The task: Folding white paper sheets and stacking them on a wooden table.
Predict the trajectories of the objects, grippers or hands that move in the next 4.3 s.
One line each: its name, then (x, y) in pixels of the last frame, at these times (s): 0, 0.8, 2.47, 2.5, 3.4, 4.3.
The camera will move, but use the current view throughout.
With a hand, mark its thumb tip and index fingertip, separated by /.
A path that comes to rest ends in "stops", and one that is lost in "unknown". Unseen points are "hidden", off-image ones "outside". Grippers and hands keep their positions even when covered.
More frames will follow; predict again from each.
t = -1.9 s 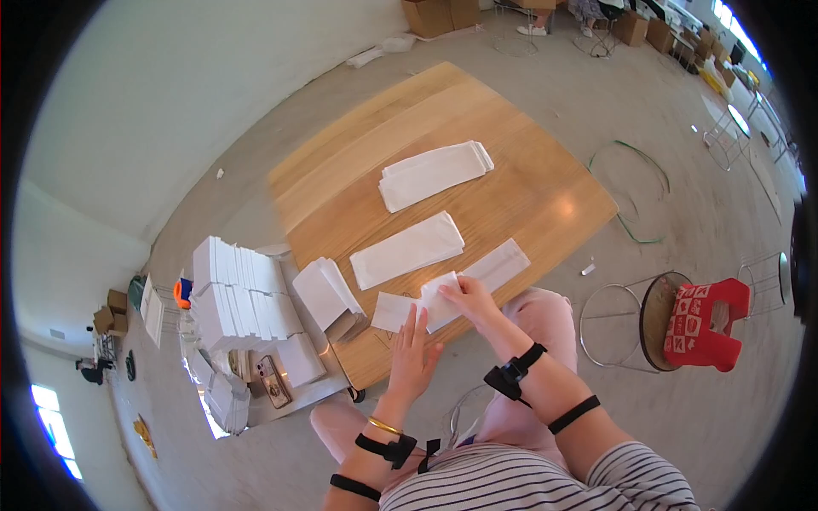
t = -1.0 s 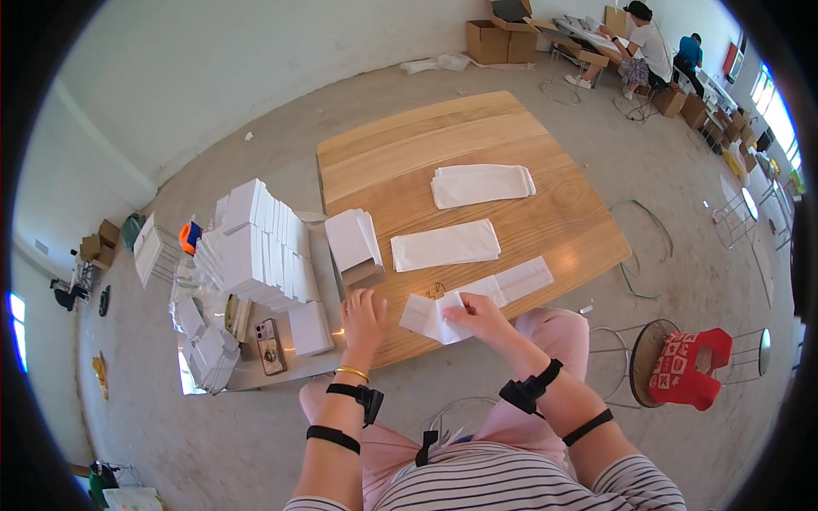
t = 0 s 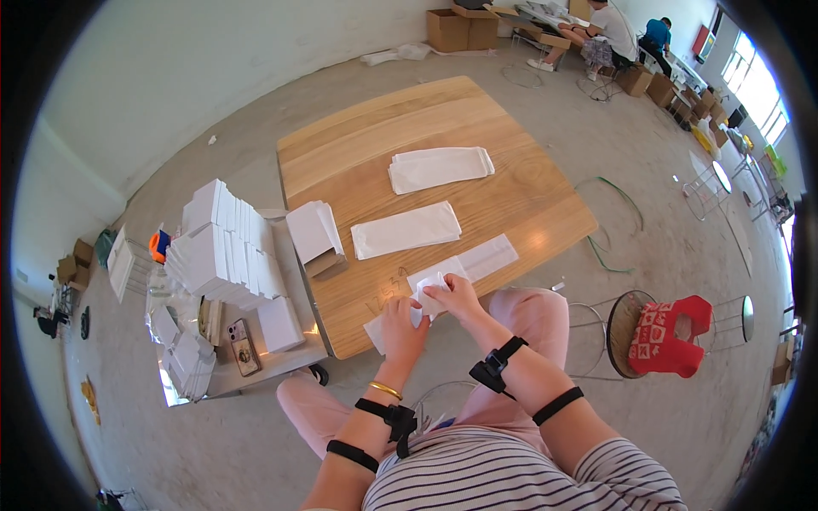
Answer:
white paper sheet: (412, 310) (406, 312) (405, 296) (405, 296) (403, 295) (393, 298)
white paper sheet: (470, 263) (470, 263) (487, 266) (487, 266) (456, 269) (445, 278)
left hand: (427, 316)/(413, 300) (400, 344)/(380, 321) (414, 351)/(398, 320) (424, 349)/(409, 317) (459, 344)/(446, 307) (447, 340)/(434, 307)
right hand: (425, 287)/(435, 290) (456, 288)/(465, 279) (503, 259)/(510, 252) (510, 256)/(517, 250) (449, 280)/(454, 271) (445, 284)/(446, 276)

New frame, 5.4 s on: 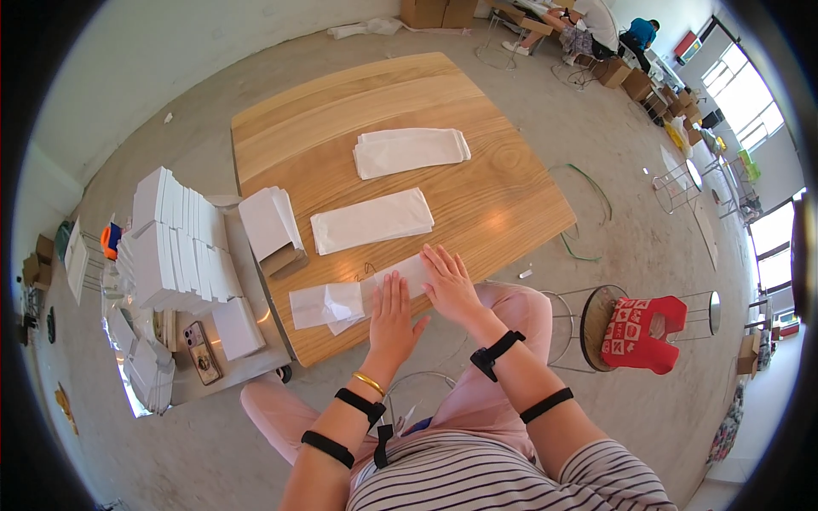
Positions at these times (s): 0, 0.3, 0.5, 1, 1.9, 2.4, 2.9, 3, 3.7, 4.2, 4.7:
white paper sheet: (363, 296) (364, 297) (365, 298) (362, 297) (319, 288) (397, 273) (415, 271) stops
right hand: (426, 284)/(424, 252) (425, 285)/(436, 251) (432, 283)/(443, 251) (423, 281)/(428, 254) (335, 322)/(311, 294) (442, 274)/(438, 233) (464, 275)/(463, 241) (466, 275)/(465, 241) (480, 268)/(488, 252) (395, 308)/(391, 274) unknown

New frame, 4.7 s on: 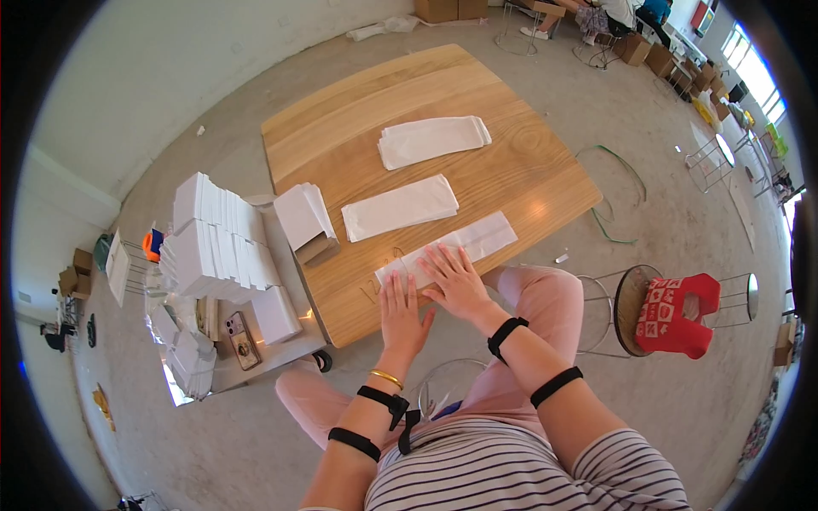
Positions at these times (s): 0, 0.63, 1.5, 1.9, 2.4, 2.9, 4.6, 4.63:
left hand: (431, 309)/(405, 275) (450, 292)/(419, 255) (463, 296)/(448, 256) (428, 299)/(412, 263) unknown

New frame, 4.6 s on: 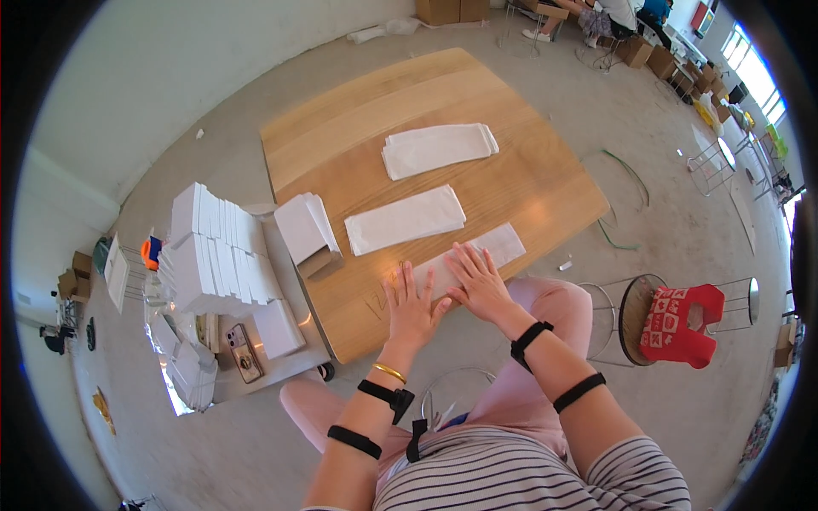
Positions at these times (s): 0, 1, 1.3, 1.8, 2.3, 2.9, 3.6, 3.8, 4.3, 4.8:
white paper sheet: (464, 261) (382, 245) (346, 300) (343, 285) (385, 305) (389, 304) (392, 303) (400, 303) (401, 308) (407, 287)
left hand: (447, 300)/(427, 265) (395, 297)/(366, 260) (360, 337)/(325, 303) unknown
right hand: (449, 289)/(449, 255) (405, 249)/(399, 254) (367, 270)/(369, 275) (353, 280)/(348, 294) (415, 281)/(425, 281) (403, 282)/(418, 283) (416, 273)/(424, 279) (425, 272)/(435, 276) (454, 284)/(460, 284) (462, 264)/(468, 255)

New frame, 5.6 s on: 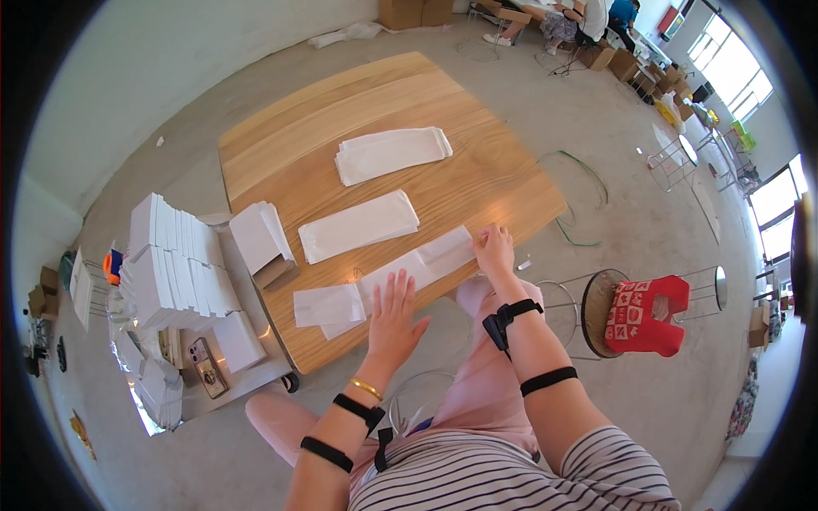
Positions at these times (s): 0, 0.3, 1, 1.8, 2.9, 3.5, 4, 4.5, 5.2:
white paper sheet: (364, 295) (368, 293) (371, 292) (363, 294) (363, 302) (363, 296) (365, 296) (354, 297) (314, 284)
white paper sheet: (445, 252) (448, 251) (431, 247) (393, 279) hidden hidden hidden hidden (384, 289)
left hand: (426, 316)/(407, 277) (446, 295)/(423, 256) (444, 298)/(420, 260) (406, 355)/(398, 331) (415, 322)/(398, 286) (412, 315)/(389, 280) (414, 317)/(388, 280) (412, 313)/(384, 278) (343, 380)/(337, 367)
right hand: (471, 241)/(480, 235) (470, 247)/(475, 243) (443, 254)/(450, 253) (394, 281)/(406, 280) (416, 261)/(406, 257) (419, 254)/(410, 249) (428, 248)/(420, 244) (402, 263)/(395, 262) (323, 303)/(310, 280)

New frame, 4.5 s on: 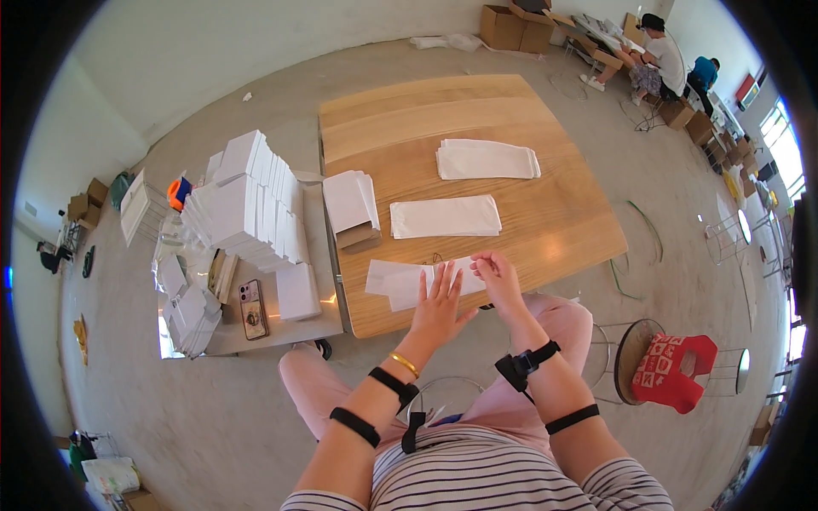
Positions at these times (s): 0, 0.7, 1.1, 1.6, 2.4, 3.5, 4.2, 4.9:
white paper sheet: (426, 280) (395, 257) (459, 264) (476, 269) (479, 268) (486, 267) stops
left hand: (474, 308)/(458, 270) (392, 354)/(390, 341) (438, 321)/(423, 288) (458, 317)/(440, 281) (458, 317)/(445, 281) (458, 304)/(430, 270) (505, 302)/(484, 267) (469, 309)/(454, 270)
right hand: (479, 260)/(472, 258) (398, 277)/(391, 252) (513, 259)/(507, 238) (539, 273)/(534, 255) (456, 295)/(459, 264) (461, 286)/(471, 254) (520, 277)/(523, 258) (463, 291)/(472, 258)

